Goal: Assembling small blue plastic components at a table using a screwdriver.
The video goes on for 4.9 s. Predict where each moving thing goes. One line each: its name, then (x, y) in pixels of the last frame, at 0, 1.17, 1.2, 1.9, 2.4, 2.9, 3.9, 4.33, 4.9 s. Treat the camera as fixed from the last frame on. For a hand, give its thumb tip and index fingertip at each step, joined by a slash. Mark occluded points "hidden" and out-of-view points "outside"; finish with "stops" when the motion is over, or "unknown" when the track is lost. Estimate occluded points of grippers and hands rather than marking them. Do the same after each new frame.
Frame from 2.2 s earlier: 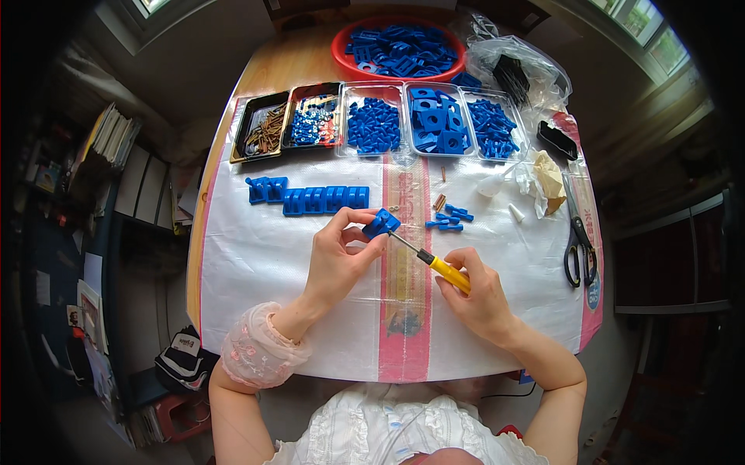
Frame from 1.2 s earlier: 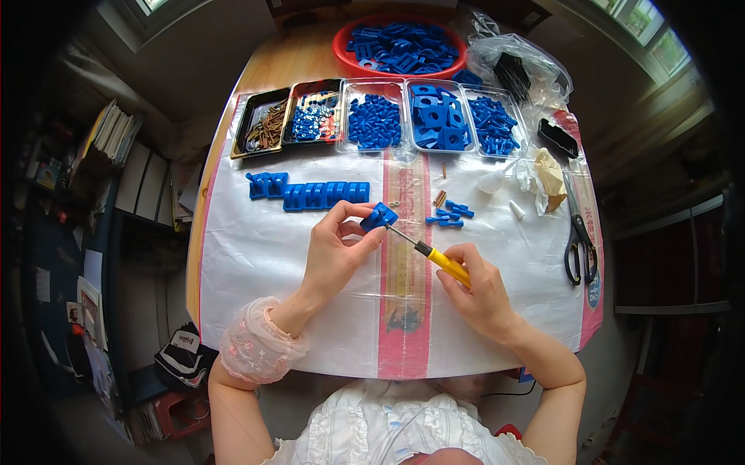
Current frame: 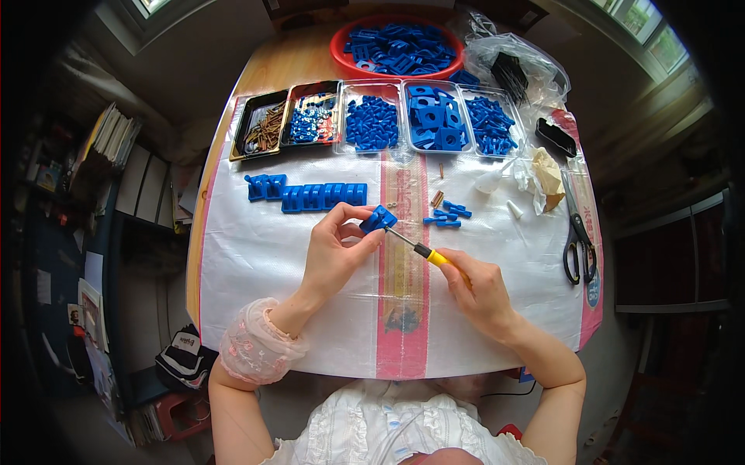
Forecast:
left hand: (382, 233)/(374, 220) (381, 232)/(372, 218) (381, 232)/(372, 218) (381, 234)/(372, 219) (382, 235)/(372, 220) (383, 234)/(373, 219) (372, 221)/(371, 215) stops

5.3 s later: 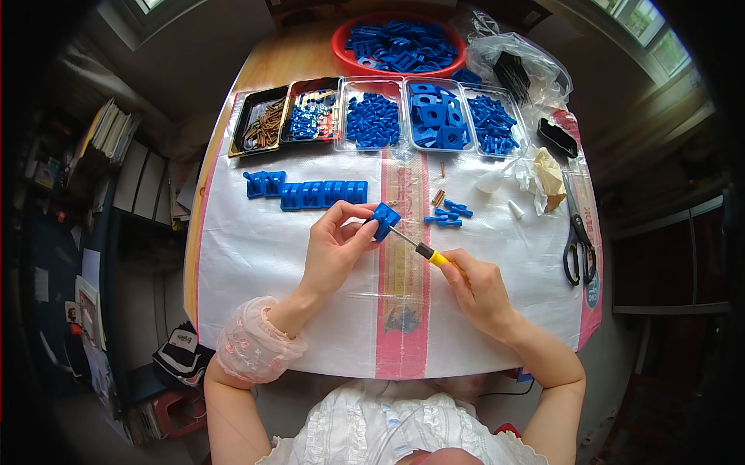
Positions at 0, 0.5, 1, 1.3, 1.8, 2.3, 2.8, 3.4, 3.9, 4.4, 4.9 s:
yellow-handled screwdriver: (435, 257) (435, 255) (433, 254) (433, 255) (437, 255) (443, 250) (449, 249) (448, 258) (447, 265) stops
blue plastic base with lever: (384, 220) (384, 219) (382, 218) (382, 218) (384, 219) (384, 223) (388, 233) (389, 239) stops
left hand: (375, 222)/(373, 216) (374, 221)/(371, 215) (372, 220)/(370, 214) (373, 220)/(371, 215) (374, 220)/(371, 215) (382, 229)/(380, 207) (388, 238)/(394, 219) (388, 246)/(393, 230) (389, 248)/(394, 234) stops
right hand: (441, 270)/(445, 261) (440, 271)/(448, 258) (438, 273)/(446, 252) (437, 273)/(448, 260) (439, 271)/(447, 258) (448, 262)/(457, 246) (455, 261)/(467, 249) (451, 270)/(464, 265) (449, 275)/(463, 269) (445, 278)/(461, 275) (445, 277)/(461, 277)

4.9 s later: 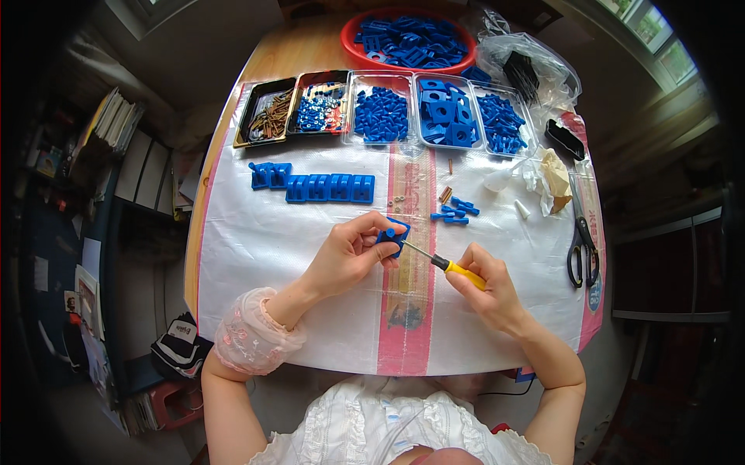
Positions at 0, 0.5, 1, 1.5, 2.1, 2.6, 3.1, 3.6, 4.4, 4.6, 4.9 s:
yellow-handled screwdriver: (451, 267) (450, 266) (453, 259) (455, 262) (455, 260) (460, 253) (452, 264) (455, 261) (454, 268) (455, 266) (459, 254)
left hand: (394, 247)/(401, 234) (394, 248)/(399, 235) (400, 242)/(403, 225) (399, 247)/(406, 228) (398, 240)/(407, 227) (382, 218)/(404, 224) (392, 232)/(406, 224) (394, 238)/(405, 225) (396, 248)/(412, 242) (396, 248)/(412, 241) (401, 241)/(413, 231)
right hand: (450, 274)/(466, 275) (450, 273)/(465, 274) (451, 268)/(463, 264) (450, 269)/(459, 255) (452, 266)/(460, 254) (452, 265)/(461, 251) (446, 271)/(455, 260) (450, 270)/(457, 256) (447, 275)/(456, 265) (447, 273)/(456, 268) (456, 257)/(464, 258)

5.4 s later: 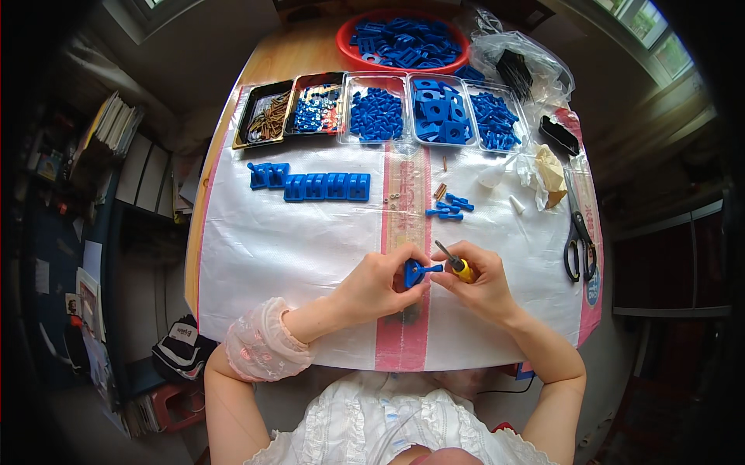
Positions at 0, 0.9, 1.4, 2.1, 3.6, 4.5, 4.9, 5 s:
blue plastic base with lever: (417, 273) (416, 278) (418, 273) (415, 246) (254, 195) stops
left hand: (427, 284)/(423, 265) (426, 294)/(426, 273) (426, 288)/(427, 267) (414, 256)/(427, 235) (253, 194)/(253, 188) (254, 199)/(254, 191) (247, 200)/(246, 185) (249, 199)/(246, 183)
right hand: (434, 276)/(437, 256) (431, 283)/(438, 275) (434, 279)/(437, 264) (449, 261)/(452, 247) (447, 262)/(448, 257) stops

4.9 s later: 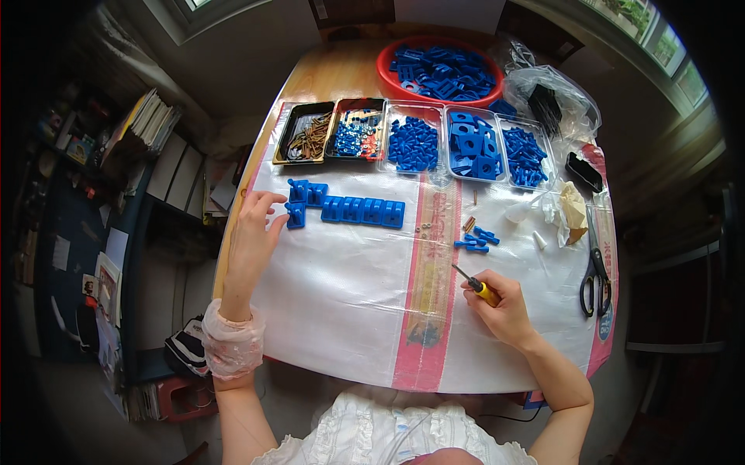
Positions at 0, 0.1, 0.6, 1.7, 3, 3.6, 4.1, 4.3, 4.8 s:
blue square plastic base with hole: (332, 208) (332, 208) hidden (376, 265) (440, 285) (450, 300) (449, 297) stops
left hand: (284, 215)/(283, 201) (287, 214)/(285, 199) (365, 220)/(368, 208) (374, 260)/(383, 241) (432, 261)/(456, 277) (446, 291)/(460, 291) (442, 287)/(456, 290) (442, 283)/(455, 294) (445, 302)/(459, 285)

